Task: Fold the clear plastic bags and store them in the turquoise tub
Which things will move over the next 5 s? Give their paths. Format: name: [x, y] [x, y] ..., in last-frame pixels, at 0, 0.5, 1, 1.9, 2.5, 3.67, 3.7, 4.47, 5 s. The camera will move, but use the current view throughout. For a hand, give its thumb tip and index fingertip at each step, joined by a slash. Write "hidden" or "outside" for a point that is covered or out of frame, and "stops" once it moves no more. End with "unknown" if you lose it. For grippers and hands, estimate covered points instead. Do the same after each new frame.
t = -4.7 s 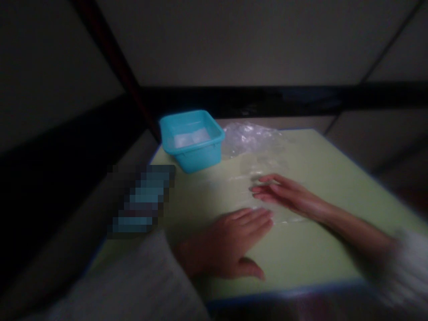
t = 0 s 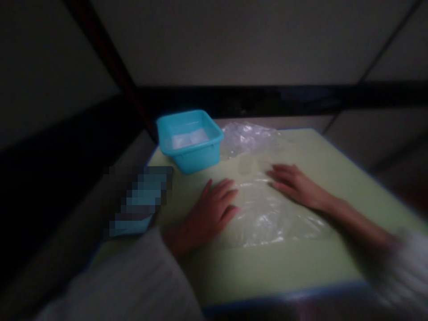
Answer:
left hand: [234, 209]/[239, 197] [236, 211]/[240, 196] [236, 212]/[241, 197] [235, 212]/[241, 198] [238, 213]/[243, 201] [240, 216]/[244, 202] [239, 216]/[244, 202] [239, 215]/[244, 200] [242, 226]/[247, 197]
right hand: [274, 186]/[267, 175] [274, 186]/[266, 173] [275, 181]/[266, 175] [275, 180]/[269, 177] [272, 188]/[275, 176] [276, 180]/[270, 169] [276, 181]/[269, 168] [272, 224]/[258, 184] [267, 228]/[253, 187]

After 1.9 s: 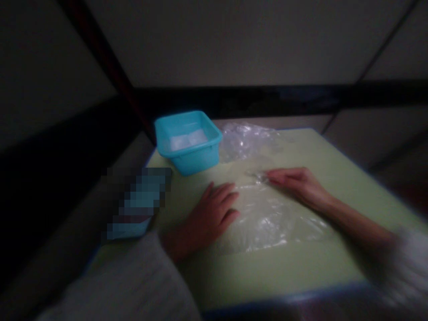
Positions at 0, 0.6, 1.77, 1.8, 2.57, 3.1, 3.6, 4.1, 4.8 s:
flat clear plastic bag: [262, 210] [263, 210] [263, 210] [263, 210] [262, 211] [261, 210] [261, 212] [265, 212] [267, 219]
left hand: [235, 212]/[241, 198] [237, 213]/[242, 201] [239, 216]/[243, 202] [239, 216]/[243, 202] [238, 216]/[243, 200] [242, 226]/[246, 197] [236, 228]/[241, 197] [239, 231]/[251, 203] [243, 237]/[255, 228]
right hand: [274, 179]/[269, 177] [272, 187]/[275, 176] [275, 179]/[269, 168] [275, 180]/[269, 168] [272, 224]/[257, 184] [267, 228]/[252, 187] [266, 228]/[251, 189] [289, 192]/[267, 177] [285, 189]/[269, 187]

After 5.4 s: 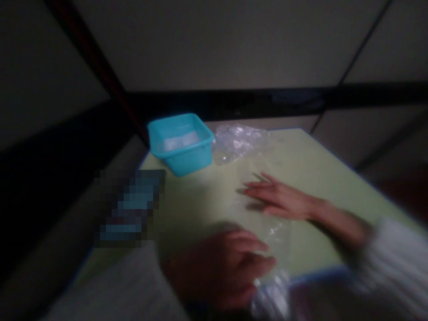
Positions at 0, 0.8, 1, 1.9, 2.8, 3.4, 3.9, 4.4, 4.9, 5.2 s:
flat clear plastic bag: [262, 232] [259, 233] [260, 233] [256, 230] [252, 230] [252, 230] [251, 230] [253, 228] stops
left hand: [259, 292]/[273, 269] [234, 224]/[243, 198] unknown
right hand: [262, 220]/[242, 194] [272, 190]/[256, 184] [268, 198]/[252, 190] [249, 209]/[236, 180] [272, 197]/[255, 178] [276, 197]/[260, 172] [270, 210]/[255, 177] unknown

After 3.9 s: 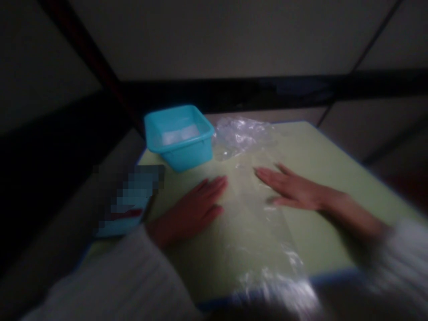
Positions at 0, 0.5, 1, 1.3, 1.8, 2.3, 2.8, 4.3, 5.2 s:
flat clear plastic bag: [254, 227] [256, 226] [254, 225] [254, 224] [254, 222] [253, 223] [253, 224] [253, 209] [254, 192]
left hand: [221, 208]/[229, 186] [220, 205]/[227, 183] [220, 205]/[226, 184] [221, 202]/[230, 183] [223, 187]/[243, 198] [222, 182]/[249, 195] [209, 174]/[239, 189] [224, 191]/[247, 204] [231, 196]/[241, 201]

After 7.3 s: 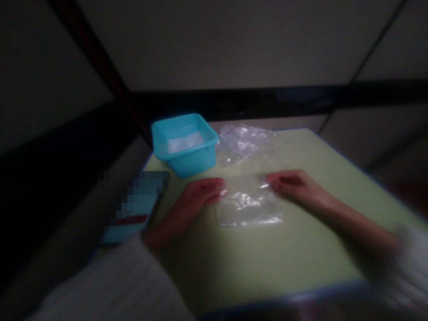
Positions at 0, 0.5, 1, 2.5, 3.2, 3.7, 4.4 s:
flat clear plastic bag: [247, 201] [251, 205] [250, 206] [250, 205] [254, 206] [254, 210] [250, 213]
left hand: [223, 186]/[224, 182] [223, 193]/[227, 191] [233, 212]/[239, 195] [246, 269]/[260, 216] [252, 288]/[268, 230] [235, 222]/[243, 193] [242, 239]/[244, 198]
right hand: [271, 187]/[265, 180] [274, 194]/[271, 196] [266, 203]/[257, 187] [279, 197]/[265, 175] unknown

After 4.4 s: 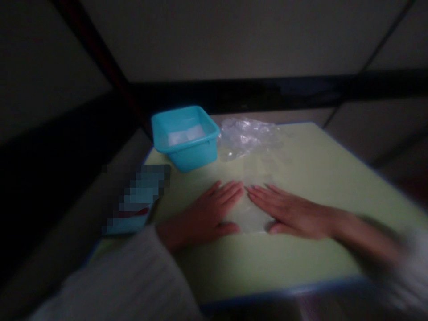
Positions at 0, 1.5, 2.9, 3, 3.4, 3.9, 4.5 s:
flat clear plastic bag: [251, 208] [251, 205] [255, 203] [255, 202] [256, 200] [261, 198] [269, 222]
left hand: [243, 233]/[245, 193] [248, 281]/[267, 233] [240, 247]/[245, 220] [240, 247]/[245, 219] [240, 243]/[247, 219] [232, 216]/[242, 210] [233, 206]/[231, 229]
right hand: [269, 235]/[251, 195] [272, 233]/[255, 188] [294, 222]/[292, 230] [295, 219]/[289, 226] [289, 216]/[286, 221] [293, 194]/[290, 200] [302, 201]/[308, 207]

